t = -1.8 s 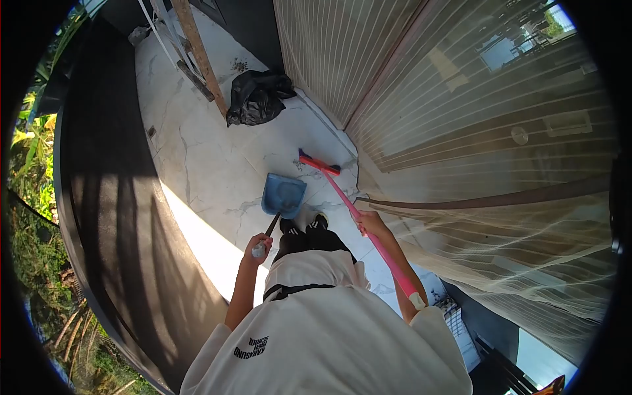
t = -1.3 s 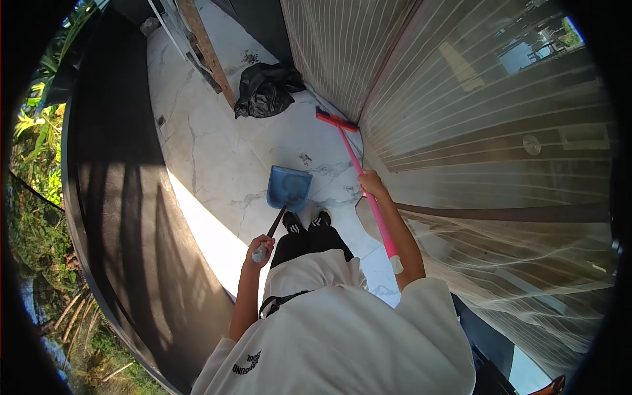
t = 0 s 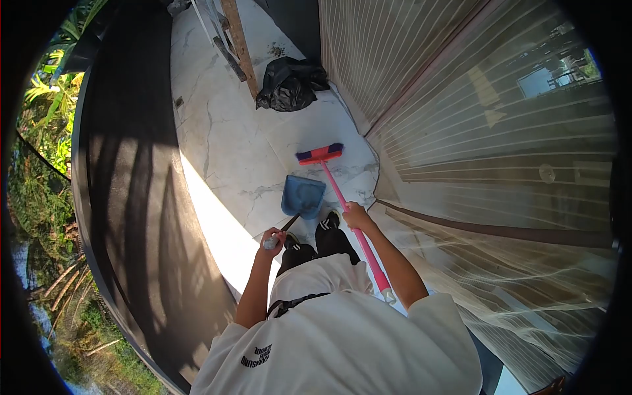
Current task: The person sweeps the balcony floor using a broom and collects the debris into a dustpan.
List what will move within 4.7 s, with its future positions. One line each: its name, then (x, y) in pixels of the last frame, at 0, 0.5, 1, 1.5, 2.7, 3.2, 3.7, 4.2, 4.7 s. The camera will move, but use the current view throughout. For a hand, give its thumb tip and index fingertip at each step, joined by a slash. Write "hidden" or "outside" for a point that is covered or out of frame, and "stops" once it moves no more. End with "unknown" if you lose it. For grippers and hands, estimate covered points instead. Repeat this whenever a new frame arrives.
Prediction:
pink-handled broom: (340, 197) (361, 158) (346, 174) (363, 190) (325, 218) (357, 222) (364, 210) (344, 218) (350, 212)
blue long-handled dustpan: (302, 202) (304, 201) (305, 199) (302, 198) (281, 210) stops
left hand: (278, 231)/(282, 232) (280, 230)/(285, 231) (286, 226)/(290, 227) (287, 221)/(287, 224) (277, 219)/(276, 220) (276, 219)/(275, 221) (276, 218)/(274, 220) (276, 216)/(274, 218) (272, 219)/(272, 219)
right hand: (347, 214)/(348, 204) (370, 175)/(368, 167) (351, 192)/(351, 184) (377, 216)/(374, 208) (326, 228)/(329, 230) (365, 239)/(363, 240) (362, 225)/(361, 225) (350, 230)/(352, 229) (346, 232)/(349, 226)

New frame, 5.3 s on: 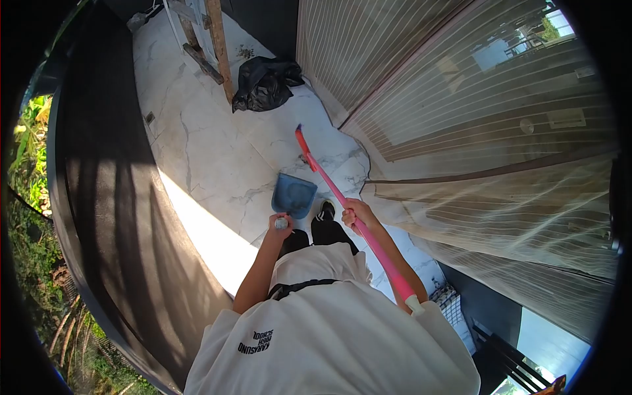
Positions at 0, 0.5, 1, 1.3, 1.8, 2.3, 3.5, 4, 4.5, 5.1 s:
pink-handled broom: (338, 194) (333, 163) (350, 163) (357, 154) (362, 156) (362, 162) (353, 195) (357, 228) (338, 204) (347, 223)
blue long-handled dustpan: (292, 200) (296, 198) (303, 193) (308, 193) (320, 185) (323, 184) (309, 210) (300, 225) (295, 233) (295, 231)
left hand: (283, 213)/(282, 213) (284, 211)/(283, 214) (288, 206)/(289, 207) (291, 197)/(292, 198) (299, 187)/(300, 187) (301, 182)/(303, 181) (288, 220)/(288, 220) (281, 232)/(282, 232) (276, 245)/(276, 247) (276, 247)/(277, 249)
right hand: (345, 205)/(349, 204) (336, 178)/(336, 167) (360, 181)/(358, 170) (365, 172)/(364, 164) (369, 173)/(368, 165) (370, 178)/(368, 171) (363, 212)/(361, 203) (375, 247)/(368, 235) (345, 219)/(344, 209) (367, 238)/(359, 229)

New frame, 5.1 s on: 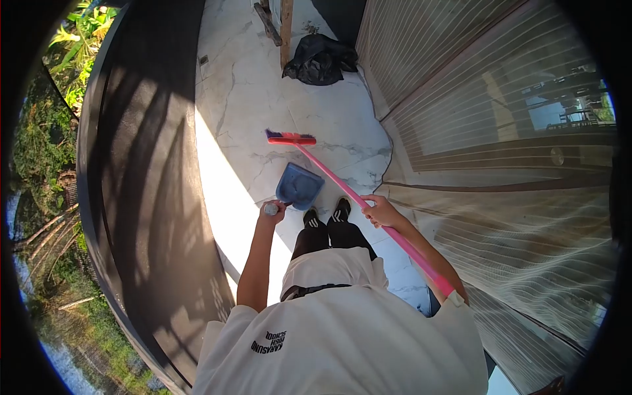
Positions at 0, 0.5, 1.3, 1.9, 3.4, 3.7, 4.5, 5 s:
pink-handled broom: (349, 191) (339, 197) (317, 195) (293, 209) (314, 201) (357, 162) (338, 172) (362, 143)
blue long-handled dustpan: (297, 191) (285, 204) (268, 212) (206, 219) (231, 161) (239, 154) (259, 129) (257, 145)
left hand: (274, 199)/(273, 201) (261, 219)/(261, 220) (236, 262)/(237, 262) (212, 291)/(213, 289) (217, 234)/(217, 235) (224, 225)/(225, 228) (236, 211)/(240, 209) (240, 217)/(241, 218)
right hand: (364, 213)/(359, 203) (345, 216)/(346, 206) (331, 218)/(329, 205) (320, 219)/(311, 211) (341, 201)/(335, 197) (388, 161)/(377, 156) (363, 170)/(353, 169) (391, 147)/(381, 144)

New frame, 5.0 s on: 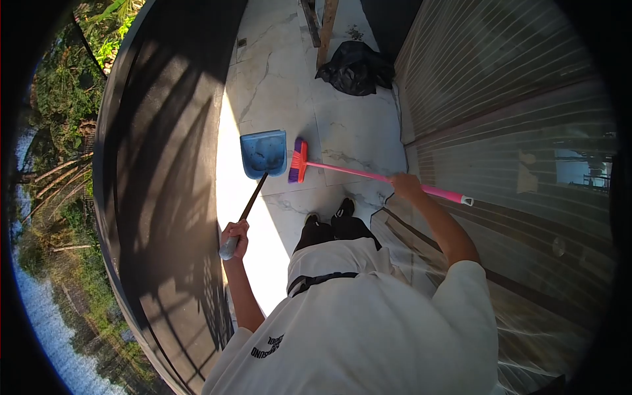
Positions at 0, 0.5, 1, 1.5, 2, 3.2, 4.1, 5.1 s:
pink-handled broom: (370, 175) (394, 160) (338, 204) (391, 162) (404, 138) (390, 141) (391, 155) (400, 169)
blue long-handled dustpan: (265, 160) (273, 160) (260, 148) (260, 166) (259, 151) (241, 107) (252, 107) (279, 117)
left hand: (235, 225)/(236, 226) (241, 217)/(243, 217) (236, 218)/(236, 219) (237, 223)/(239, 222) (231, 210)/(232, 210) (210, 141)/(211, 142) (229, 138)/(227, 139) (239, 161)/(241, 162)
right hand: (398, 186)/(389, 180) (421, 169)/(414, 165) (361, 206)/(357, 204) (418, 157)/(419, 155) (434, 144)/(433, 139) (421, 161)/(418, 154) (416, 179)/(415, 170) (423, 187)/(418, 179)

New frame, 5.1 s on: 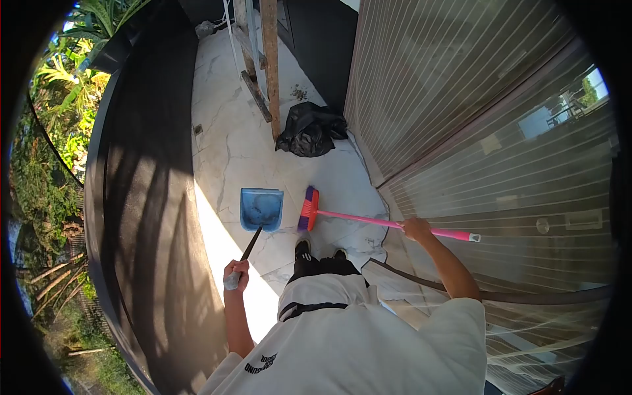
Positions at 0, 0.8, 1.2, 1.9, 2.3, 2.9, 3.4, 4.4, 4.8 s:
pink-handled broom: (380, 222) (379, 196) (380, 210) (363, 250) (353, 239) (356, 244) (349, 253) (374, 248) (339, 257)
blue long-handled dustpan: (261, 214) (311, 222) (326, 228) (316, 228) (312, 229) (312, 229) (305, 229) (286, 220) (281, 219)
left hand: (239, 263)/(240, 263) (285, 250)/(282, 253) (307, 247)/(304, 247) (305, 236)/(303, 236) (303, 233)/(303, 234) (300, 234)/(300, 236) (297, 231)/(297, 232) (275, 222)/(272, 223) (272, 217)/(271, 218)
right hand: (405, 230)/(398, 224) (394, 216)/(390, 205) (390, 235)/(391, 223) (376, 283)/(376, 269) (356, 260)/(359, 248) (367, 271)/(365, 257) (354, 270)/(356, 259) (372, 269)/(374, 260) (339, 277)/(343, 268)

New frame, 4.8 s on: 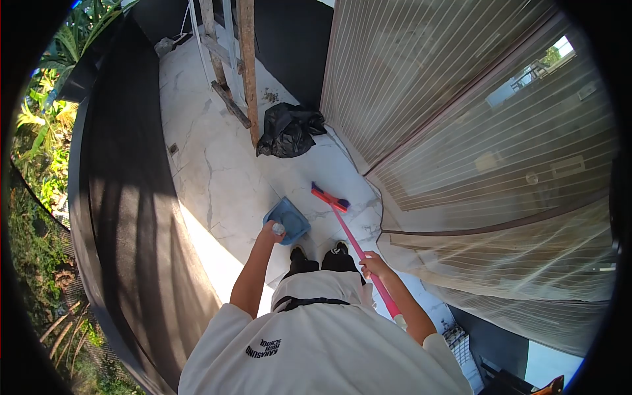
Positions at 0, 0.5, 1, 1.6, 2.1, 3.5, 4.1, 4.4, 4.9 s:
pink-handled broom: (355, 245) (328, 244) (319, 240) (324, 241) (361, 225) (320, 237) (308, 246) (298, 251) (307, 232)
blue long-handled dustpan: (286, 221) (279, 225) (270, 235) (268, 235) (276, 232) (273, 235) (260, 241) (260, 243) (255, 245)
left hand: (277, 221)/(276, 222) (269, 227)/(268, 229) (255, 237)/(257, 238) (256, 239)/(256, 241) (262, 238)/(263, 240) (253, 242)/(253, 245) (242, 244)/(240, 248) (243, 243)/(243, 247) (235, 258)/(235, 259)
right hand: (360, 263)/(361, 255) (346, 267)/(342, 255) (324, 259)/(324, 251) (344, 260)/(338, 250) (361, 241)/(363, 238) (331, 247)/(331, 246) (310, 254)/(312, 255) (308, 257)/(310, 257) (312, 242)/(313, 241)

